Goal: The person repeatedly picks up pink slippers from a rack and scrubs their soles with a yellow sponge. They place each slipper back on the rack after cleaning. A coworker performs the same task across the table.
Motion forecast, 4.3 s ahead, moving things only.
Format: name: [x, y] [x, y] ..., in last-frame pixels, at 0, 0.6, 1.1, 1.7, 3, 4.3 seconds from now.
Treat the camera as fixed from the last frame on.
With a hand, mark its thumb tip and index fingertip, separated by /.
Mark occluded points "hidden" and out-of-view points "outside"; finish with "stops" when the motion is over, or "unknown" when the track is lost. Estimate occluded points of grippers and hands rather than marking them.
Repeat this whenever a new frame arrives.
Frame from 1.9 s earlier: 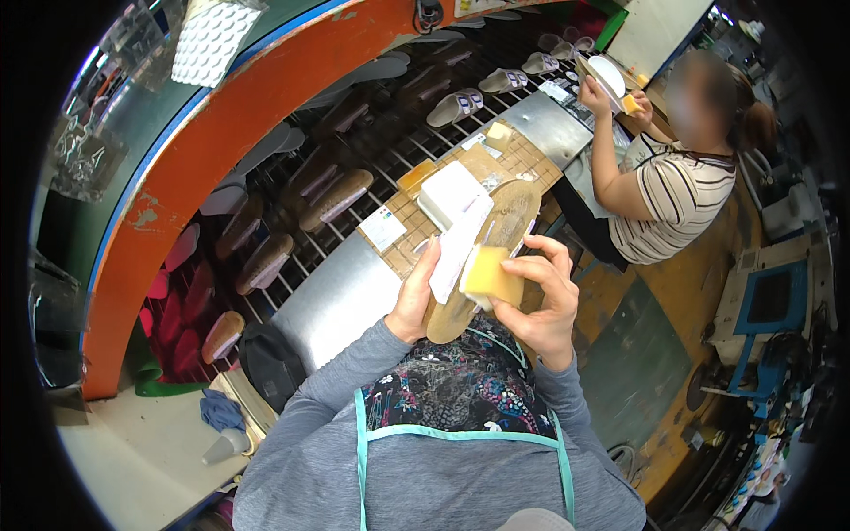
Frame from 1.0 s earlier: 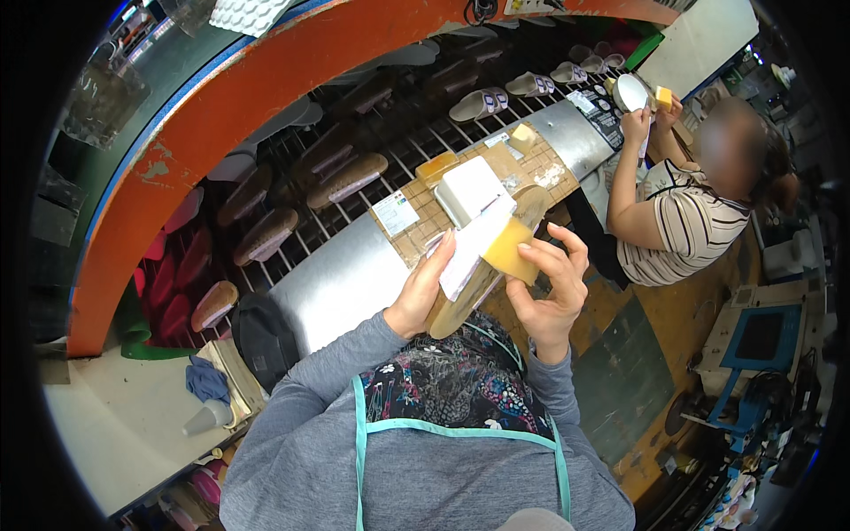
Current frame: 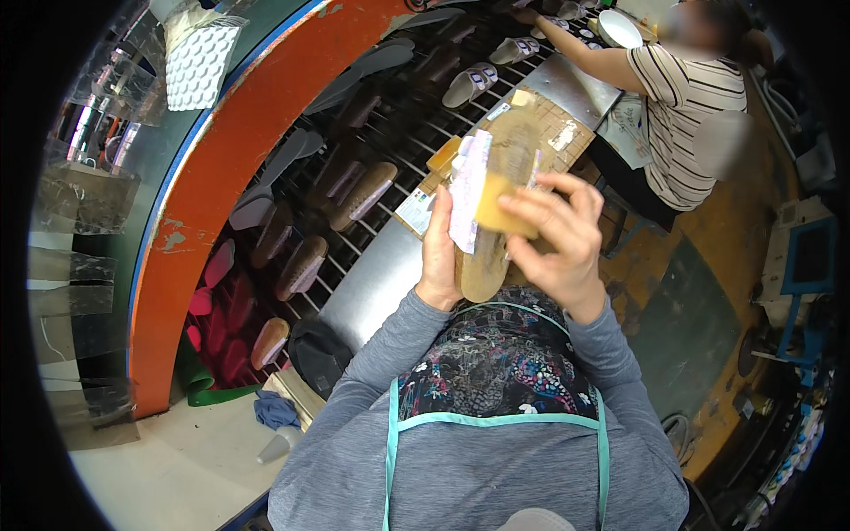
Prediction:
pink slipper with tan sole: [493, 202] [414, 160] [415, 162] [408, 170] [432, 149] [429, 198]
yellow sponge: [507, 207] [473, 244] [468, 239] [481, 226] [515, 194] [522, 189]
left hand: [433, 186]/[485, 172] [368, 199]/[403, 158] [361, 195]/[397, 158] [355, 197]/[389, 164] [381, 154]/[416, 130] [381, 160]/[422, 151]
right hand: [518, 234]/[506, 201] [480, 263]/[485, 224] [471, 254]/[478, 227] [480, 239]/[493, 215] [515, 217]/[512, 194] [533, 203]/[530, 172]

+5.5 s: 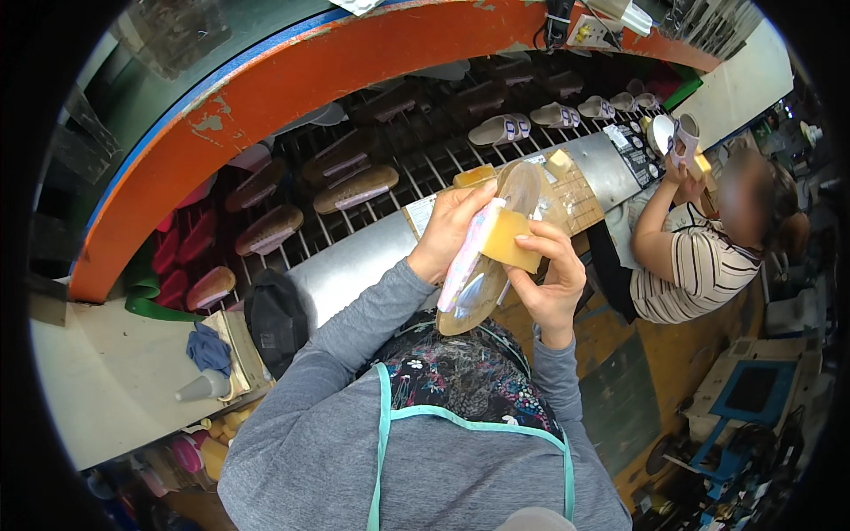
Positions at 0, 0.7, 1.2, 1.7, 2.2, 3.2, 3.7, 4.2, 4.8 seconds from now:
pink slipper with tan sole: [486, 250] [487, 199] [452, 174] [445, 193] [436, 196] [453, 176] [455, 185] [482, 211] [468, 218]
yellow sponge: [511, 239] [478, 278] [479, 279] [498, 260] [513, 258] [471, 263] [491, 263] [488, 266] [591, 228]
left hand: [487, 183]/[502, 209] [466, 129]/[483, 149] [400, 127]/[430, 126] [383, 144]/[422, 135] [380, 142]/[418, 135] [397, 125]/[425, 122] [414, 130]/[449, 133] [449, 156]/[478, 168] [437, 172]/[449, 181]
right hand: [509, 265]/[518, 239] [482, 302]/[478, 279] [474, 296]/[487, 268] [487, 266]/[513, 252] [493, 267]/[518, 252] [473, 287]/[470, 263] [492, 284]/[488, 264] [487, 285]/[490, 263] [581, 233]/[608, 226]

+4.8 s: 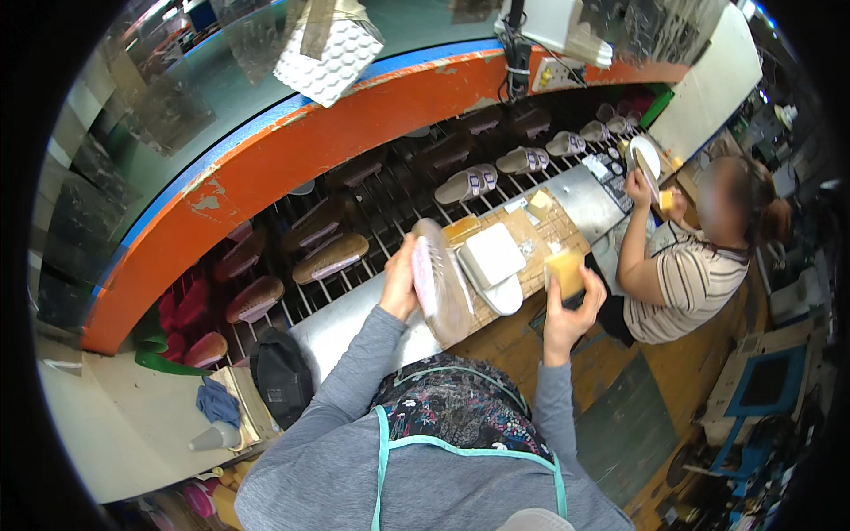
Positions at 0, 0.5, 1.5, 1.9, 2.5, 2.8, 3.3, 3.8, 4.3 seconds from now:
pink slipper with tan sole: [440, 281] [390, 202] stops
yellow sponge: [564, 273] [573, 318] [550, 306] [508, 309] [502, 309] [502, 308] [502, 308] [503, 314] [523, 335]
left hand: [412, 236]/[426, 243] [380, 204]/[380, 203] [424, 235]/[412, 219] [449, 296]/[451, 278] [448, 296]/[451, 279] [448, 295]/[451, 278] [449, 294]/[453, 278] [444, 221]/[437, 210] [467, 200]/[453, 194]
right hand: [556, 279]/[580, 269] [567, 323]/[589, 313] [556, 312]/[562, 301] [522, 315]/[508, 311] [517, 314]/[502, 309] [516, 312]/[500, 308] [515, 311]/[502, 308] [511, 320]/[507, 314] [523, 334]/[534, 330]

